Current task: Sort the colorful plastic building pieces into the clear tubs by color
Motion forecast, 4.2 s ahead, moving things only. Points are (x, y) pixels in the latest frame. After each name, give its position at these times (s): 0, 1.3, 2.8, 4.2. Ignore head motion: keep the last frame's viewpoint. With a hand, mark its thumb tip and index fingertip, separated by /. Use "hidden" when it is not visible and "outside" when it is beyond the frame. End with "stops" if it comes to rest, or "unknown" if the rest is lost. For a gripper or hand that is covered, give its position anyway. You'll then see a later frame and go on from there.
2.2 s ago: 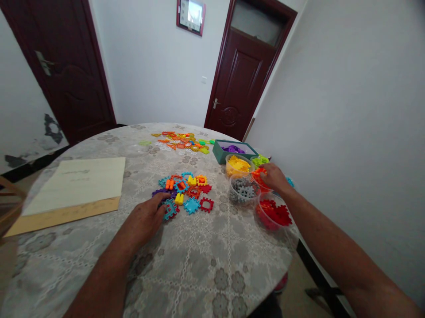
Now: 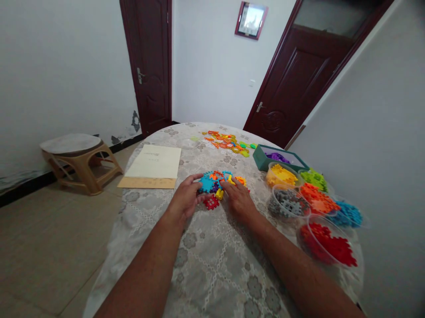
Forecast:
light blue toothed plastic pieces: (207, 184) (215, 188) (346, 200) (345, 201)
left hand: (205, 185)/(204, 175) (225, 199)/(221, 181) (230, 189)/(223, 183) (233, 198)/(226, 188)
right hand: (229, 197)/(220, 184) (214, 202)/(213, 198) (356, 194)/(349, 191) (354, 199)/(351, 198)

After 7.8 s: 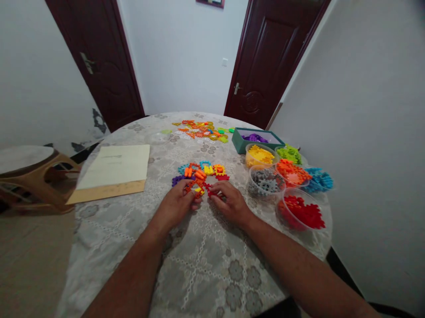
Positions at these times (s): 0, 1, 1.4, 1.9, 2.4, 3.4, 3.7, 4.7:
bunch of red toothed frames: (210, 189) (209, 187) (219, 192) (205, 201) (241, 187) hidden hidden hidden
yellow ribbed plastic piece: (200, 191) (200, 191) (200, 191) (200, 191) (200, 191) (200, 191) (197, 193) (257, 149)
left hand: (203, 190)/(200, 185) (198, 189)/(194, 179) (199, 192)/(192, 177) (208, 205)/(206, 184) (207, 192)/(203, 181) (179, 191)/(182, 182) (188, 199)/(188, 190) (183, 196)/(184, 188)
right hand: (212, 197)/(208, 192) (212, 195)/(209, 184) (216, 188)/(214, 184) (206, 203)/(203, 191) (244, 194)/(242, 185) (229, 218)/(218, 210) (202, 199)/(192, 188) (262, 145)/(259, 141)

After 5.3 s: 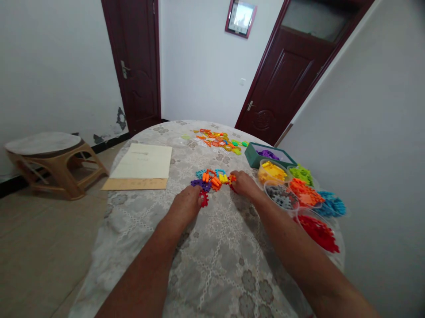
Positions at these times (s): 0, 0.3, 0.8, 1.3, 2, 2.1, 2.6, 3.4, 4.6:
yellow toothed square frame: (232, 178) (228, 201) (232, 176) (226, 179) (227, 179) (241, 172) (224, 187) (253, 167) hidden
yellow ribbed plastic piece: (223, 178) (223, 178) (223, 178) (221, 180) (224, 181) (226, 187) (222, 190) (253, 168) hidden
orange ribbed plastic piece: (232, 178) (229, 199) stops
left hand: (200, 198)/(202, 195) (201, 199)/(202, 198) (200, 198)/(203, 196) (200, 199)/(204, 196) (200, 198)/(204, 195) (200, 198)/(203, 194) (200, 199)/(203, 195) (199, 198)/(203, 193) (198, 196)/(200, 187)
right hand: (233, 183)/(230, 177) (232, 198)/(228, 194) (235, 177)/(235, 172) (225, 180)/(225, 174) (229, 181)/(226, 175) (243, 174)/(238, 169) (228, 187)/(225, 185) (253, 168)/(252, 164) (238, 186)/(233, 180)

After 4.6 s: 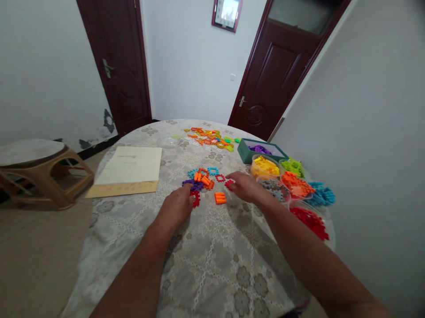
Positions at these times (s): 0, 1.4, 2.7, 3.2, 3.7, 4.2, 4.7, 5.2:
orange ribbed plastic piece: (220, 199) (220, 199) (220, 199) (220, 199) (220, 199) (220, 199) (221, 196) (208, 177)
red toothed plastic piece: (195, 199) (193, 188) (198, 188) (303, 200) hidden hidden hidden hidden
red toothed square pieces: (230, 185) (227, 176) (197, 187) (297, 196) hidden hidden hidden hidden
left hand: (191, 197)/(193, 187) (193, 186)/(195, 185) unknown
right hand: (231, 184)/(226, 178) (223, 174)/(225, 177) (199, 187)/(199, 184) (301, 193)/(295, 187) (309, 205)/(305, 202) (303, 204)/(302, 203) (220, 202)/(218, 192) (205, 180)/(205, 176)

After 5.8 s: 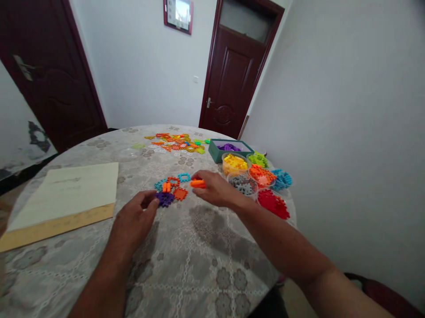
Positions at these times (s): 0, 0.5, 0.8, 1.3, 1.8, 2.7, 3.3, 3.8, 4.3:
orange ribbed plastic piece: (197, 184) (269, 163) hidden hidden hidden hidden hidden hidden hidden
orange ribbed plastic piece: (197, 184) (269, 163) hidden hidden hidden hidden hidden hidden hidden
orange ribbed plastic piece: (166, 187) (166, 187) (166, 187) (166, 187) (167, 189) (257, 168) hidden hidden hidden
left hand: (158, 198)/(157, 194) (161, 198)/(159, 195) (161, 199)/(160, 196) (149, 203)/(152, 194) (155, 211)/(158, 200) (159, 208)/(158, 199) (159, 208)/(159, 199) (159, 212)/(161, 202) (162, 215)/(163, 205)
right hand: (196, 188)/(193, 180) (262, 166)/(265, 167) (266, 170)/(266, 171) (236, 173)/(232, 170) (176, 189)/(169, 180) (256, 172)/(258, 168) (267, 165)/(264, 166) (197, 199)/(192, 193) (182, 201)/(181, 198)

